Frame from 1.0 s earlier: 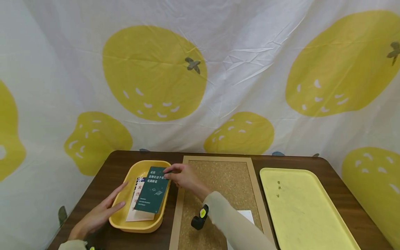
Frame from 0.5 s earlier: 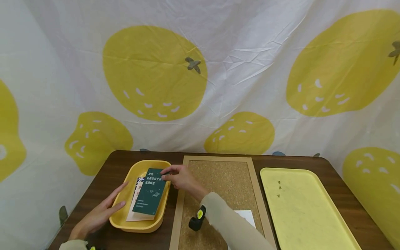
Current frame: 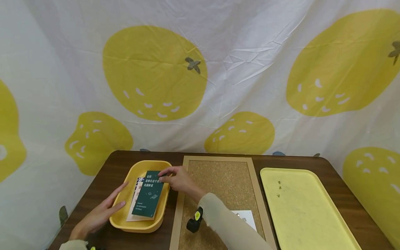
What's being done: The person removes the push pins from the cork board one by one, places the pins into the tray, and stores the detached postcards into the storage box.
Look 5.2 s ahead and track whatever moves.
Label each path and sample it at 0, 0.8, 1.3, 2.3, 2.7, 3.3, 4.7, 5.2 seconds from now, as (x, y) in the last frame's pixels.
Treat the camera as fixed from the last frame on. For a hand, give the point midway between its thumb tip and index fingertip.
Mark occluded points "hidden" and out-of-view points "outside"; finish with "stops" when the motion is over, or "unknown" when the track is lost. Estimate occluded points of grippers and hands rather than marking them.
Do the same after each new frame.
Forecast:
dark green postcard: (148, 194) (148, 198) (147, 198) (146, 197) (144, 197) (142, 198) stops
right hand: (164, 174) (161, 178) (160, 178) (160, 177) (160, 178) (161, 177) (164, 176) (174, 177)

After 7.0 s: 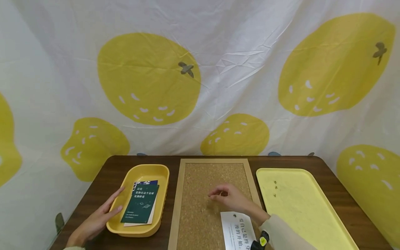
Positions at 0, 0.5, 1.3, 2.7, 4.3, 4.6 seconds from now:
left hand: (132, 191) (132, 191) (132, 191) (132, 191) (142, 186) (154, 187)
right hand: (212, 193) (221, 197) (235, 207) stops

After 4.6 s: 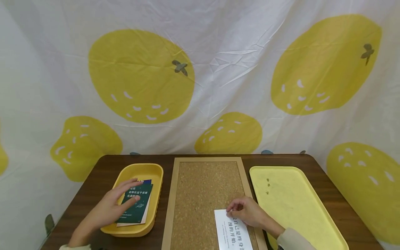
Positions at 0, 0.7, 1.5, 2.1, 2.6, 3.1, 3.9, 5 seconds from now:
left hand: (147, 186) (170, 194) (192, 211) (203, 225) (214, 233) (220, 241) unknown

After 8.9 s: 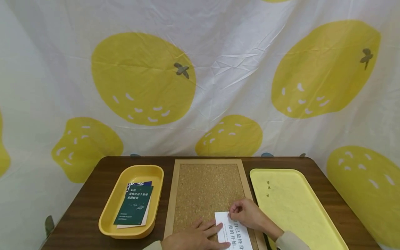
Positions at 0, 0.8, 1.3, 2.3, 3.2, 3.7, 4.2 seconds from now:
small metal push pin: (229, 214) (229, 213) (229, 213) (238, 208) (262, 200) (271, 196) (275, 196)
right hand: (231, 211) (231, 209) (230, 209) (240, 202) (260, 196) (270, 193) (273, 191)

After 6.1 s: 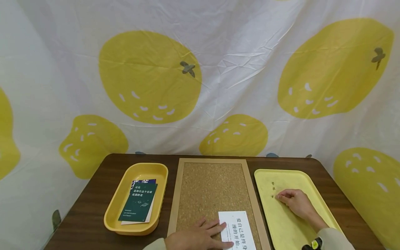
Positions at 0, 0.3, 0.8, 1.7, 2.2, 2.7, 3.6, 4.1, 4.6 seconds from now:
right hand: (274, 192) (274, 191) (277, 189) (267, 187) (250, 196) (241, 206) stops

